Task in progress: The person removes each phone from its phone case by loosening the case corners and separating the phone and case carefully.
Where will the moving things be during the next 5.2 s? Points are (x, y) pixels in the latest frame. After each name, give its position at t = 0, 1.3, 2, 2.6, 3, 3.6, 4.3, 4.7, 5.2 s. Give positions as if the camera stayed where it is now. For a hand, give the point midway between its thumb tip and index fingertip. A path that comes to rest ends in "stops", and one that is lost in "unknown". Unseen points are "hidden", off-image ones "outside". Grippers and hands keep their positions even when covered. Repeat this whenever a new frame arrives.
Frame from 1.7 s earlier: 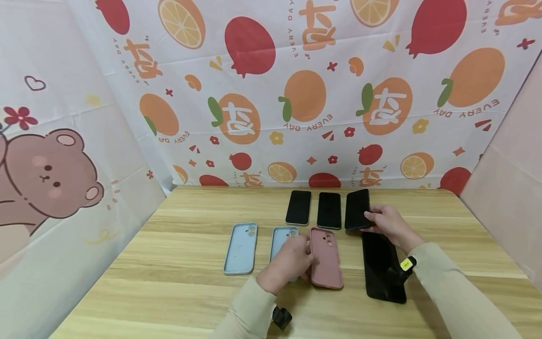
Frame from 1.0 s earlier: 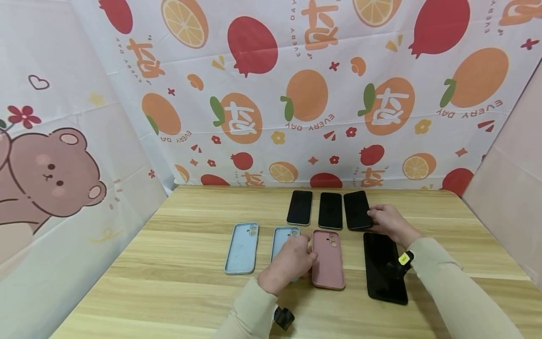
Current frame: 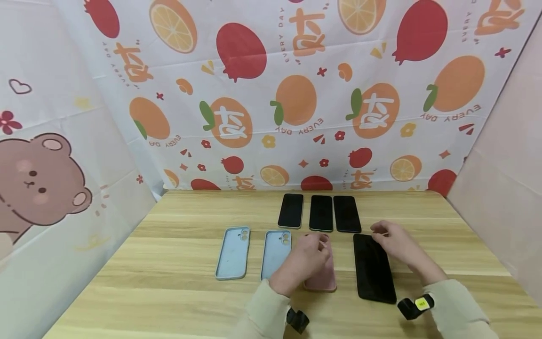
large black smartphone: (374, 268) (373, 268) (361, 263) (349, 259) (341, 266) (341, 269) (337, 269) (331, 259) (321, 243)
black phone case: (374, 268) (373, 268) (361, 263) (349, 259) (341, 266) (341, 269) (337, 269) (331, 259) (321, 243)
left hand: (313, 247) (348, 259) (344, 251) (330, 246) (323, 250) (324, 251) (321, 250) (313, 246) (300, 230)
right hand: (359, 232) (366, 256) (356, 247) (347, 236) (341, 237) (345, 235) (345, 233) (335, 233) (317, 254)

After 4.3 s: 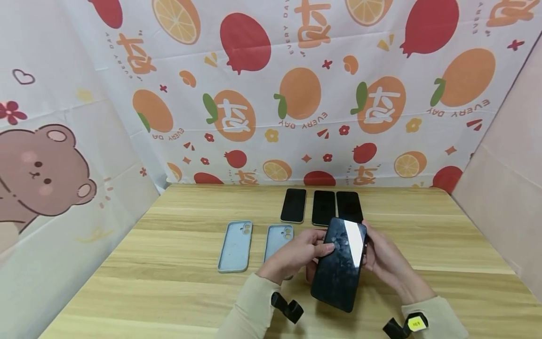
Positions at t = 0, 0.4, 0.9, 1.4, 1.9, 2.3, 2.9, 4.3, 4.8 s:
large black smartphone: (340, 265) (333, 255) (324, 238) (322, 235) (322, 233) (322, 233) (319, 230) (331, 230) (350, 232)
black phone case: (340, 265) (333, 255) (324, 238) (322, 235) (322, 233) (322, 233) (319, 231) (327, 234) (340, 240)
left hand: (323, 246) (315, 241) (303, 225) (299, 221) (297, 219) (297, 218) (298, 220) (307, 224) (314, 224)
right hand: (348, 229) (338, 228) (319, 249) (320, 251) (321, 248) (320, 250) (324, 235) (330, 238) (352, 238)

